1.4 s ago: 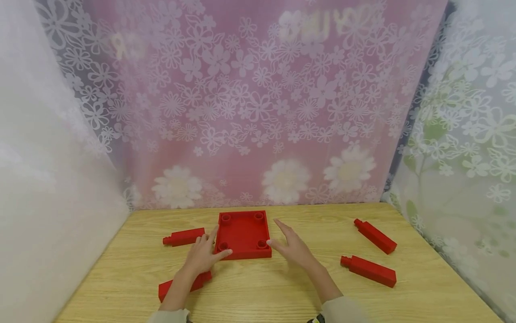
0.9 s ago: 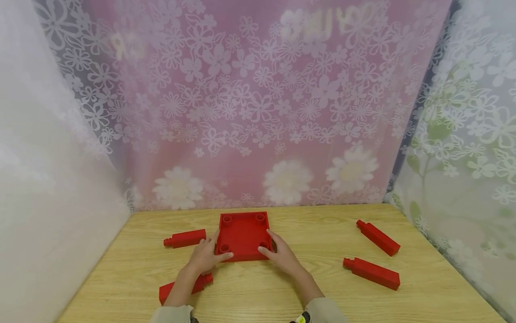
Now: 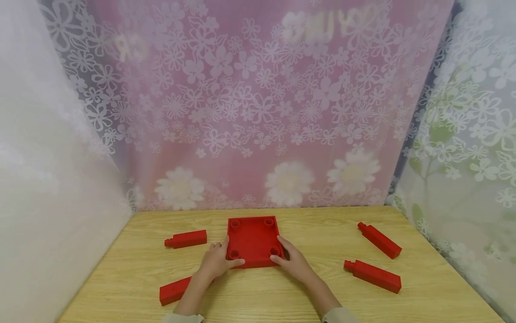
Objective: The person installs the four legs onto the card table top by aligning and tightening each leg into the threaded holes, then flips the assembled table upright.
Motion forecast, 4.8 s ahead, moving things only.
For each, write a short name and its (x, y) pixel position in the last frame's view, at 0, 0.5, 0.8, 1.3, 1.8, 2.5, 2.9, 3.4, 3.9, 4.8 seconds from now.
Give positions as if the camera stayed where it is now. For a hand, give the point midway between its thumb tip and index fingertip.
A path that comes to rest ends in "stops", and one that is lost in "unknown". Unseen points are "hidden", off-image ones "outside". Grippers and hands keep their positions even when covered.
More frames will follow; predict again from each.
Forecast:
red square table top: (253, 241) (263, 247) (267, 249) (271, 254) (272, 256) (274, 259) stops
left hand: (242, 247) (251, 254) (256, 256) (259, 259) (260, 261) (261, 264) (263, 265) (263, 266) (261, 266) (184, 287)
right hand: (279, 245) (290, 251) (295, 254) (299, 257) (299, 260) (301, 263) (303, 266) unknown

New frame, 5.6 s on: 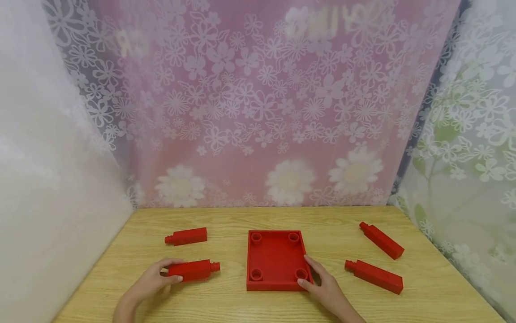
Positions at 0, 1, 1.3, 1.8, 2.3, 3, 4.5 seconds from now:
red table leg: (193, 270) (220, 244) (226, 238) (234, 228) (238, 224) (245, 222) (253, 223)
left hand: (191, 268) (219, 242) (225, 235) (232, 223) (236, 216) (250, 212) (261, 209)

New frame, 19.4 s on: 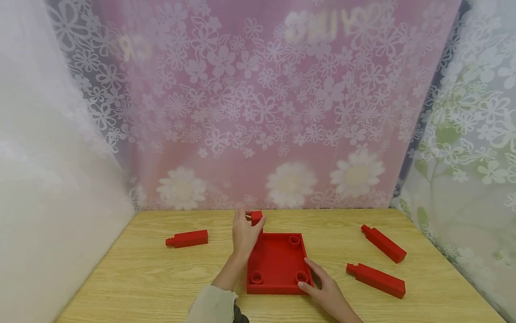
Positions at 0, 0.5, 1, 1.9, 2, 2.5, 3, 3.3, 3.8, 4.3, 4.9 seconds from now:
left hand: (265, 215) (265, 214) (265, 213) (264, 214) (264, 214) (265, 215) (265, 215) (264, 215) (264, 215) (249, 217) (214, 230)

